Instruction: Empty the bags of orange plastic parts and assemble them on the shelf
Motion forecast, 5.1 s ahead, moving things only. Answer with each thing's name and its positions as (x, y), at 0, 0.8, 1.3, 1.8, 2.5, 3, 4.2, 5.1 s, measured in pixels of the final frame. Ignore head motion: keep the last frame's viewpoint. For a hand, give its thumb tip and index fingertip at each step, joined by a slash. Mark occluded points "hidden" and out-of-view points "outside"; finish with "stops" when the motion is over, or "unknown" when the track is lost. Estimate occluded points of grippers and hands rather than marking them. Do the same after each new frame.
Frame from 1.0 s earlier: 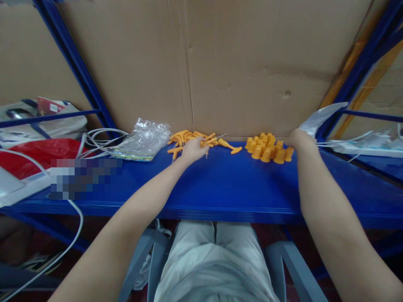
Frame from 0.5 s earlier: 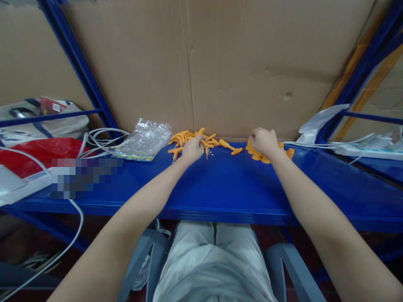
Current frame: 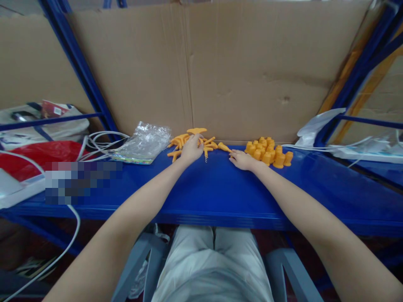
orange T-handle corkscrew: (197, 133) (205, 136) (202, 135) (206, 137) (206, 137) (206, 137) hidden hidden
orange T-handle corkscrew: (231, 152) (231, 156) (227, 162) (223, 160) (218, 158) (216, 153) stops
orange plastic corkscrew sleeve: (223, 147) (225, 148) (226, 150) (226, 153) (227, 158) (228, 153) stops
left hand: (199, 144)/(204, 139) (209, 146)/(207, 139) (208, 139)/(206, 139) (208, 150)/(208, 147) (215, 153)/(217, 154) (215, 155)/(218, 153) (217, 157)/(212, 159) (217, 156)/(210, 158)

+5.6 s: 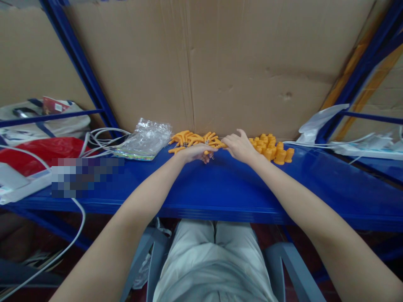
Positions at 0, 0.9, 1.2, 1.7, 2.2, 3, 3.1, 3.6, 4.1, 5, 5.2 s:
orange T-handle corkscrew: (209, 150) (205, 139) (204, 138) (204, 138) (202, 135) (206, 125) (207, 126) (211, 128) (210, 129) (206, 132) (206, 132)
orange plastic corkscrew sleeve: (224, 145) (246, 150) (246, 152) (247, 152) stops
left hand: (222, 150)/(212, 155) (207, 139)/(208, 145) (206, 139)/(208, 144) (206, 139)/(208, 143) (203, 139)/(204, 138) (203, 134)/(210, 134) (205, 134)/(211, 134) (208, 134)/(215, 135) (207, 134)/(216, 134) (158, 148)/(148, 139) (147, 151)/(135, 144)
right hand: (225, 145)/(221, 145) (243, 146)/(243, 144) (246, 149)/(243, 147) (244, 149)/(243, 145) (233, 154)/(229, 153) (229, 157)/(222, 156) stops

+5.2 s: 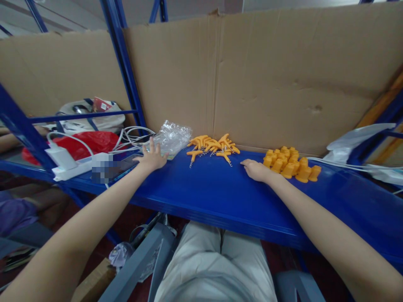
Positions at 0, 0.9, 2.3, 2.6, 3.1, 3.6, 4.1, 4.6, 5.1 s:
left hand: (169, 150)/(159, 143) (218, 150)/(214, 144) (208, 153)/(213, 154) (210, 151)/(215, 152) (222, 149)/(224, 149) (231, 154)/(234, 152) (227, 159)/(232, 159) (233, 161)/(231, 162) (227, 159)/(228, 157)
right hand: (245, 166)/(238, 164) (245, 166)/(239, 163) (243, 164)/(238, 164) (243, 164)/(239, 164) (243, 164)/(238, 163) (233, 160)/(233, 159) (237, 161)/(233, 163) (242, 156)/(238, 157) (245, 153)/(244, 157)

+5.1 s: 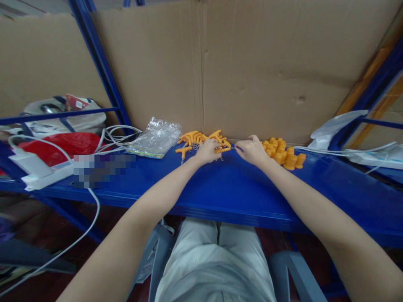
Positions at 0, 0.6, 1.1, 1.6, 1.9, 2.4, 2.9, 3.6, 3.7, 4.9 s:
orange plastic corkscrew sleeve: (257, 154) (257, 154) (255, 156) (247, 156) (247, 156) (248, 154) (245, 156) (240, 150) (239, 150) (235, 152)
right hand: (236, 147)/(235, 150) (252, 140)/(249, 143) (252, 156)/(249, 155) (243, 162)/(244, 158) (244, 163)/(246, 161) (248, 158)/(245, 153) (250, 160)/(244, 152) (244, 154)/(240, 147) (242, 154)/(238, 146) (235, 145)/(237, 152)

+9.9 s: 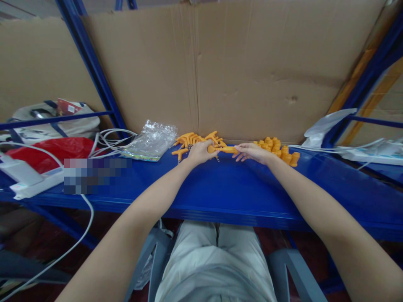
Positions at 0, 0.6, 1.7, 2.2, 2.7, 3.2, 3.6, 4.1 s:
orange plastic corkscrew sleeve: (230, 150) (230, 152) (230, 153) (231, 153) (229, 152) (236, 146) (245, 149) (246, 148)
orange T-handle corkscrew: (214, 149) (214, 150) (215, 151) (214, 151) (214, 150) (222, 140) (238, 147) (239, 145)
left hand: (217, 151)/(213, 147) (217, 152)/(213, 148) (218, 153)/(214, 151) (218, 152)/(214, 150) (218, 152)/(213, 149) (214, 151)/(215, 140) (212, 158)/(218, 157) (215, 159)/(216, 157)
right hand: (232, 147)/(231, 151) (231, 148)/(230, 149) (228, 155)/(225, 152) (229, 155)/(225, 152) (232, 156)/(224, 149) (237, 151)/(232, 144) (242, 152)/(244, 151) (243, 152)/(244, 148)

